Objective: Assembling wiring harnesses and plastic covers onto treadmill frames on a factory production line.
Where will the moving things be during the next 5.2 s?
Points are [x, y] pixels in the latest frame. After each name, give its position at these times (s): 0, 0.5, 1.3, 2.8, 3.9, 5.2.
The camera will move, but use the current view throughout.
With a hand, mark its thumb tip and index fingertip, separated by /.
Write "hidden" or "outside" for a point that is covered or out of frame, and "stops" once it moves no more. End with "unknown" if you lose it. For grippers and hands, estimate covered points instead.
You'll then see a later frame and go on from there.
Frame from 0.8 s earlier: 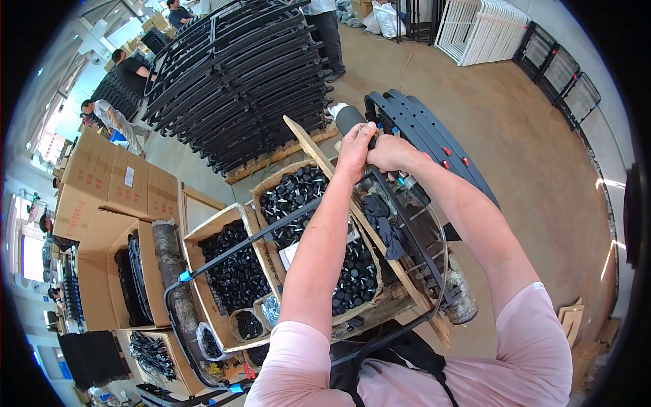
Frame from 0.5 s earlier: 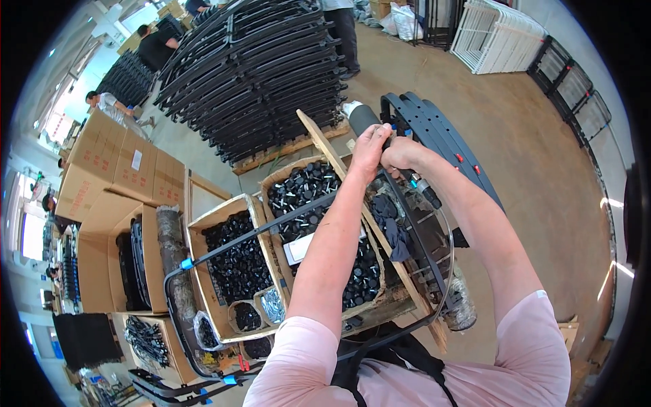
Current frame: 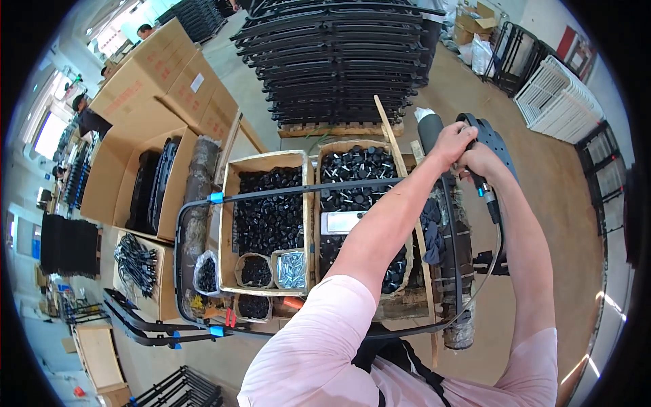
black pneumatic drill with air hose: [476, 175] [354, 189] [336, 190] [349, 268] [335, 377] [331, 369]
left hand: [473, 130]/[473, 135] [340, 134]/[344, 143] [317, 141]/[324, 146] [342, 212]/[349, 217] [326, 347]/[328, 345] [321, 349]/[322, 345]
right hand: [458, 165]/[459, 165] [331, 171]/[342, 179] [309, 175]/[327, 177] [328, 255]/[346, 264] [317, 365]/[334, 359] [317, 369]/[332, 352]

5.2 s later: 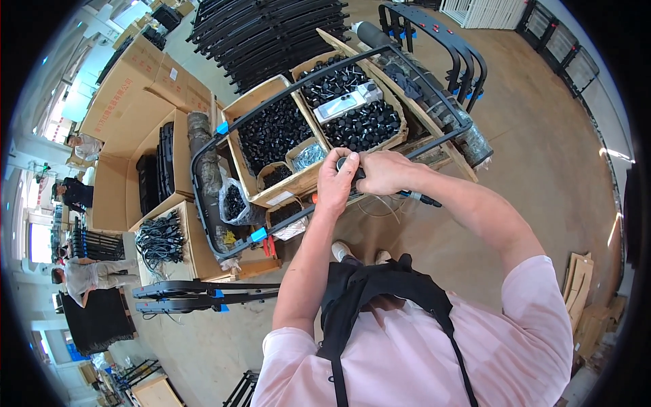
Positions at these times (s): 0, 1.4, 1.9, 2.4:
black pneumatic drill with air hose: [378, 183] [381, 187] [337, 147] [274, 182]
left hand: [356, 156]/[356, 158] [354, 157]/[355, 155] [316, 135]/[310, 140] [258, 165]/[272, 172]
right hand: [365, 184]/[369, 171] [365, 188]/[366, 184] [333, 168]/[330, 145] [282, 191]/[268, 168]

